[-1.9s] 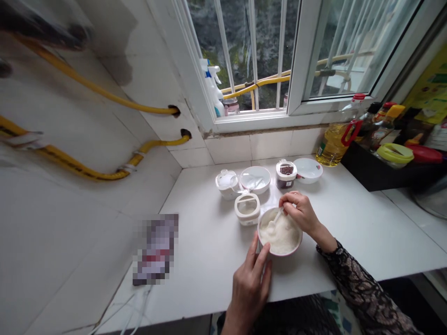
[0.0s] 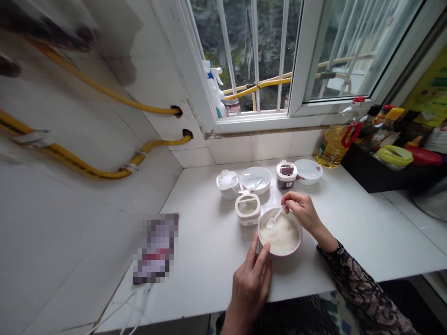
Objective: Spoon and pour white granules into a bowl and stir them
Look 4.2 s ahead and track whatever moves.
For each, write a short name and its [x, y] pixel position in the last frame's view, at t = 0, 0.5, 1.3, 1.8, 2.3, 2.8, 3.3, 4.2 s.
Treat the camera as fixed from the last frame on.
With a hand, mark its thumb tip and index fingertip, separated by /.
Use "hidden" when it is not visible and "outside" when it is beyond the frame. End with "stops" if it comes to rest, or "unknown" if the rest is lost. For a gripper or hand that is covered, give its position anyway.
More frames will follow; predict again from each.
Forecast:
small white plastic spoon: [277, 216] [278, 213] [259, 205] [272, 219] [277, 215] [277, 215] [279, 214] [252, 209]
right hand: [286, 202]/[282, 207] [288, 199]/[284, 202] [277, 203]/[267, 207] [280, 209]/[274, 215] [287, 201]/[282, 205] [287, 200]/[282, 204] [288, 199]/[285, 201] [270, 202]/[259, 207]

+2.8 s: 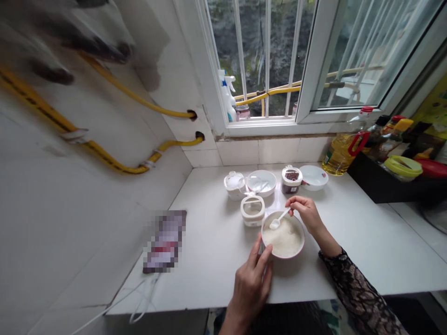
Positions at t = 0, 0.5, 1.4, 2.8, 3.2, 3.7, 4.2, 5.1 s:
small white plastic spoon: [281, 218] [282, 217] [257, 210] [279, 216] [265, 199] [278, 213] [278, 218] [280, 215]
right hand: [291, 204]/[286, 207] [292, 203]/[289, 205] [274, 205]/[264, 209] [289, 203]/[286, 205] [280, 195]/[275, 196] [289, 203]/[283, 208] [288, 204]/[284, 209] [289, 203]/[286, 205]

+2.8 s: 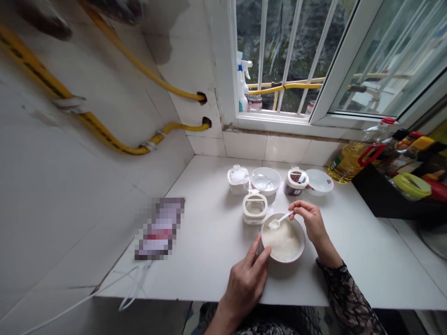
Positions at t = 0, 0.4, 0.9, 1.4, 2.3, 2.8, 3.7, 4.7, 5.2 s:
small white plastic spoon: [281, 220] [271, 201] [283, 217] [280, 221] [283, 218] [274, 201] [276, 224] [276, 202] [277, 209]
right hand: [293, 208]/[290, 210] [286, 200]/[281, 200] [295, 208]/[288, 213] [292, 209]/[287, 213] [294, 208]/[290, 209] [290, 199]/[286, 199] [285, 214]/[279, 218] [291, 199]/[287, 199] [295, 206]/[287, 208]

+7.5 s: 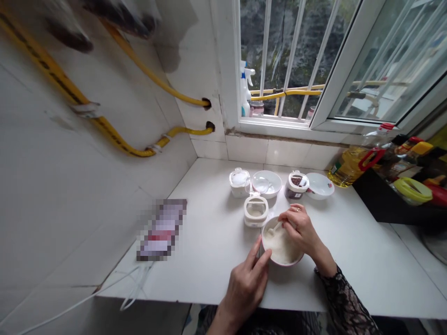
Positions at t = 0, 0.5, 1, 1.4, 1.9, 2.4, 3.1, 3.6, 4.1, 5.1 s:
small white plastic spoon: [276, 227] [282, 224] [281, 214] [263, 213] [277, 225] [279, 226] [283, 224] [275, 204] [283, 220] [282, 221]
right hand: [285, 220]/[279, 224] [294, 213]/[290, 215] [295, 207]/[292, 208] [281, 214]/[268, 215] [288, 218]/[282, 222] [292, 214]/[288, 218] [295, 212]/[291, 215] [290, 202]/[286, 202] [296, 210]/[290, 213] [295, 211]/[291, 212]

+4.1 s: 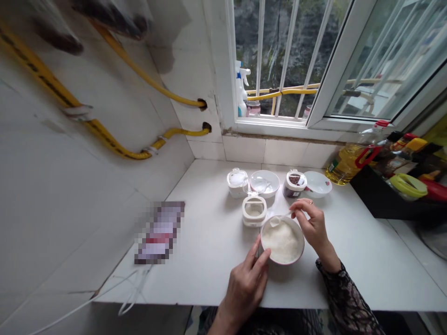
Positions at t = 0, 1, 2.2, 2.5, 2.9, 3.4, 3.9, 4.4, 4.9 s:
small white plastic spoon: [281, 219] [281, 220] [283, 225] [281, 226] [283, 224] [283, 224] [275, 210] [274, 211] [276, 227]
right hand: [294, 208]/[288, 212] [293, 209]/[289, 211] [291, 216]/[286, 222] [292, 214]/[287, 219] [294, 212]/[291, 215] [294, 211]/[291, 214] [291, 203]/[289, 204] [293, 209]/[285, 211] [287, 217]/[280, 221]

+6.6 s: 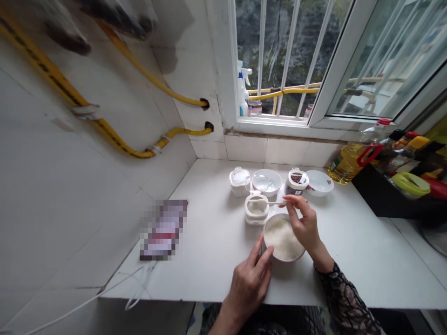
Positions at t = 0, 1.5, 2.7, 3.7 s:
small white plastic spoon: [271, 203] [283, 222] [276, 227] [282, 224]
right hand: [287, 204]/[281, 202] [295, 211]/[292, 213] [285, 218]/[280, 223] [293, 211]/[290, 213]

